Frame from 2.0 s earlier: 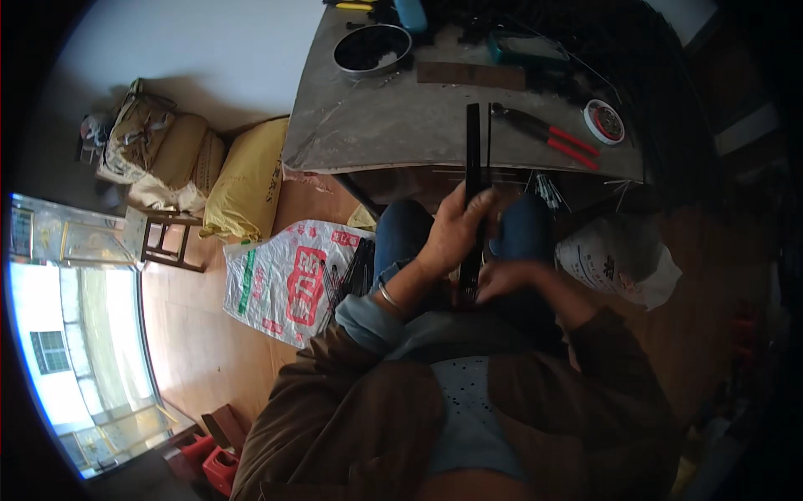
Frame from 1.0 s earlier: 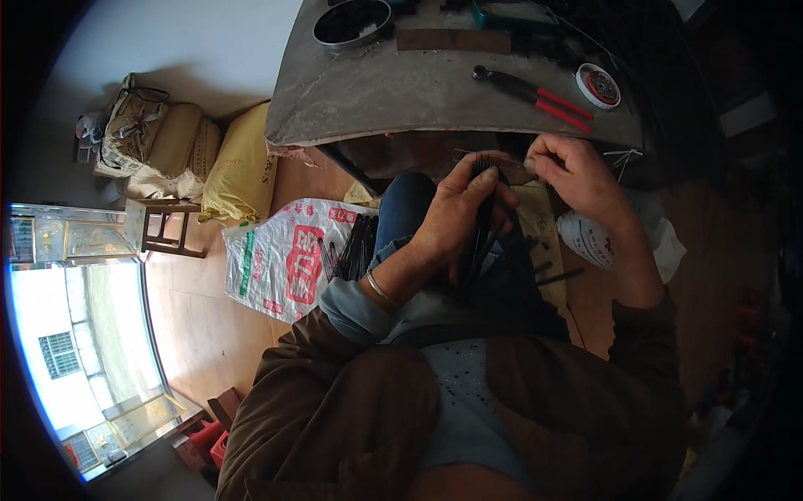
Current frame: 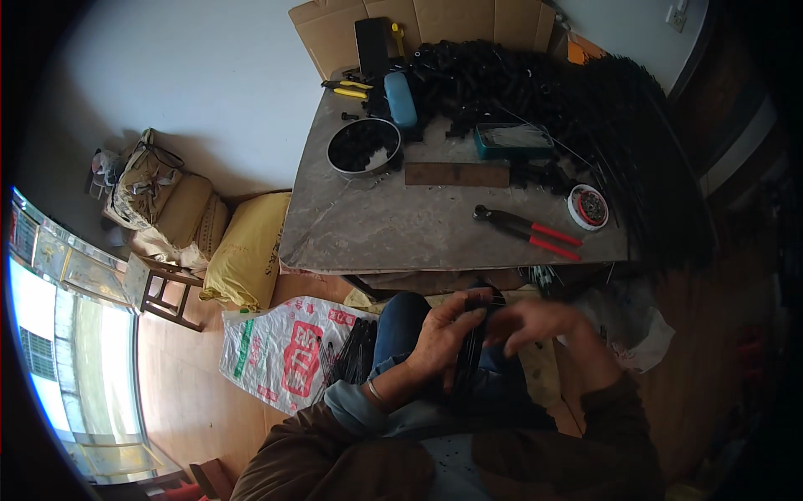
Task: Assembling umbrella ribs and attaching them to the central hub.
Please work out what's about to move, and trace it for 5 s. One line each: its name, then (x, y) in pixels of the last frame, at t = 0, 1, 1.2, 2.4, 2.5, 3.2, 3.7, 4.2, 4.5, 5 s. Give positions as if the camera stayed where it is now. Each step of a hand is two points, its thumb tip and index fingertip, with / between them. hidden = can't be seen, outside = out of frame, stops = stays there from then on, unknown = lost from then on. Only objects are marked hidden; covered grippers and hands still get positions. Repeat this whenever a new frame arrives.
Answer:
bundle of black umbrella ribs: (469, 348) (486, 325) (484, 321) (451, 356) (450, 360) (467, 368) (476, 372) (474, 371) stops
black plastic umbrella hub: hidden hidden (433, 82) (402, 291) (396, 288) (425, 282) (433, 283) stops
thin metal wire: hidden hidden hidden (448, 298) (449, 300) (479, 307) (491, 310) (486, 310) stops
left hand: (479, 311)/(488, 296) (454, 104)/(452, 94) (445, 71)/(440, 75) (413, 301)/(421, 283) (413, 300)/(419, 283) (440, 292)/(447, 278) (448, 289)/(456, 278) (454, 292)/(458, 283) stops
right hand: (500, 344)/(486, 335) (479, 315)/(464, 307) (479, 314)/(461, 308) (450, 323)/(434, 322) (447, 325)/(432, 322) (460, 335)/(450, 327) (475, 332)/(462, 329) stops

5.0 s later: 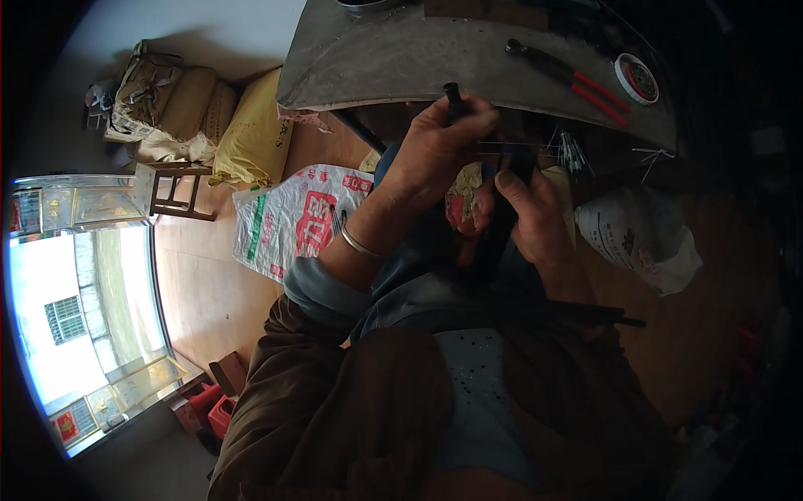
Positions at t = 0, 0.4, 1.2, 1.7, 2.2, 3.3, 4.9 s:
bundle of black umbrella ribs: (503, 218) (502, 217) (498, 216) (489, 215) (486, 206) (481, 209) (480, 215)
black plastic umbrella hub: (455, 104) (454, 102) (450, 100) (432, 102) (429, 137) (420, 141) (480, 79)
thin metal wire: (518, 143) (515, 141) (508, 139) (503, 138) (504, 137) (486, 140) (480, 140)
left hand: (487, 117)/(486, 109) (483, 112)/(491, 109) (484, 113)/(491, 109) (466, 114)/(472, 107) (474, 153)/(471, 140) (457, 145)/(467, 138) (464, 63)/(503, 78)
right hand: (504, 170)/(485, 171) (503, 167)/(482, 168) (499, 161)/(479, 160) (487, 170)/(479, 157) (479, 174)/(480, 161) (470, 182)/(460, 192) (474, 164)/(472, 157)

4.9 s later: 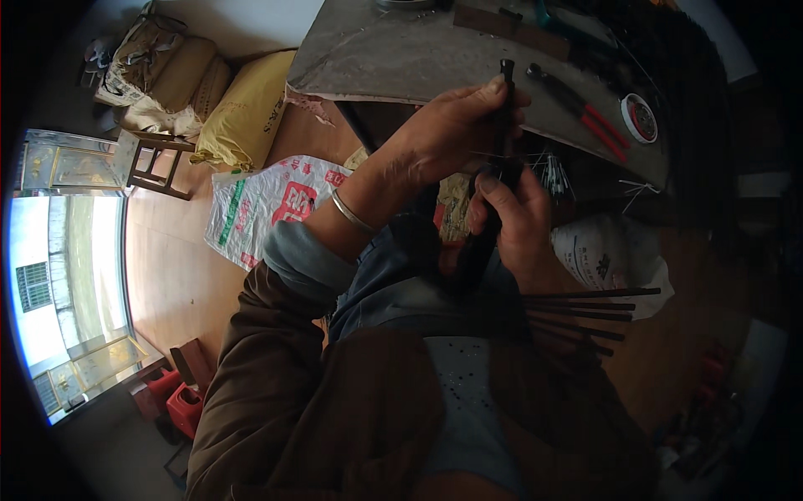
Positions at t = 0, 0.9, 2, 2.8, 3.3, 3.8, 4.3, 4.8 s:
black plastic umbrella hub: (506, 98) (499, 119) (494, 119) (487, 120) (492, 124) (493, 126) (494, 127) (505, 132)
left hand: (496, 80)/(526, 100) (502, 104)/(523, 106) (490, 107)/(511, 106) (479, 106)/(503, 107) (493, 166)/(485, 143) (492, 170)/(489, 151) (492, 169)/(495, 148) (498, 176)/(506, 154)

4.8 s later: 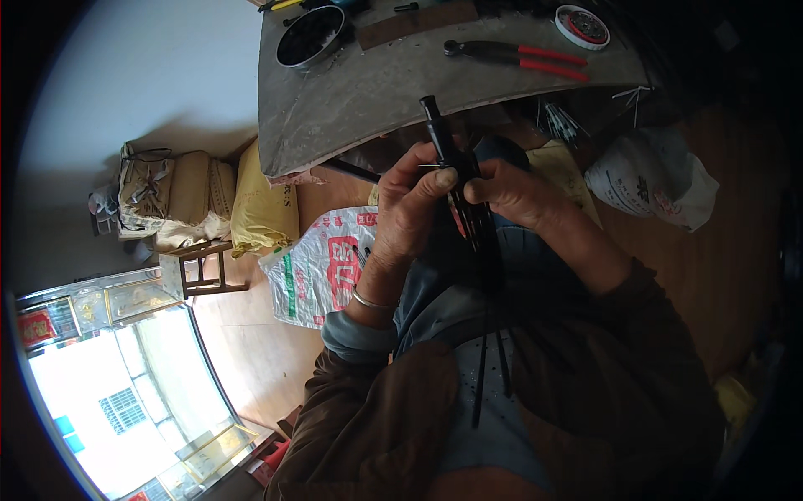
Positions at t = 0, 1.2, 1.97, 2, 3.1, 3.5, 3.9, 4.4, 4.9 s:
bundle of black umbrella ribs: (477, 225) (470, 209) (453, 196) (454, 196) (443, 203) (445, 206) (447, 215) stops
black plastic umbrella hub: (439, 129) (461, 98) (430, 98) (427, 99) (411, 106) (411, 105) (411, 113) (411, 116) (422, 115)
left hand: (452, 174)/(454, 147) (493, 199)/(469, 159) (442, 139)/(433, 118) (441, 140)/(432, 119) (424, 149)/(412, 128) (423, 151)/(412, 132) (426, 160)/(412, 137) (418, 160)/(411, 138) (428, 161)/(419, 139)
right hand: (464, 189)/(453, 191) (464, 146)/(461, 145) (449, 154)/(456, 151) (448, 155)/(455, 155) (433, 166)/(449, 173) (435, 162)/(445, 173) (432, 163)/(438, 177) (432, 172)/(436, 179) (441, 171)/(445, 179)

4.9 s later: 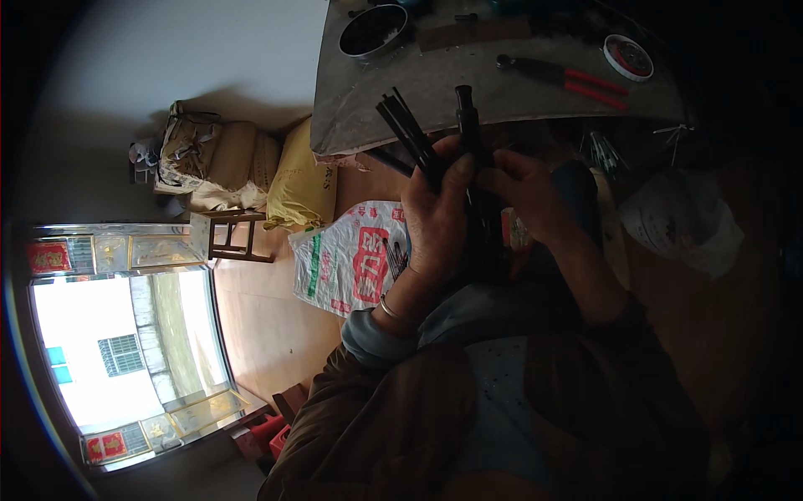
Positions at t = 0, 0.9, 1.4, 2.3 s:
black plastic umbrella hub: (468, 119) (452, 130) (459, 129) (463, 118)

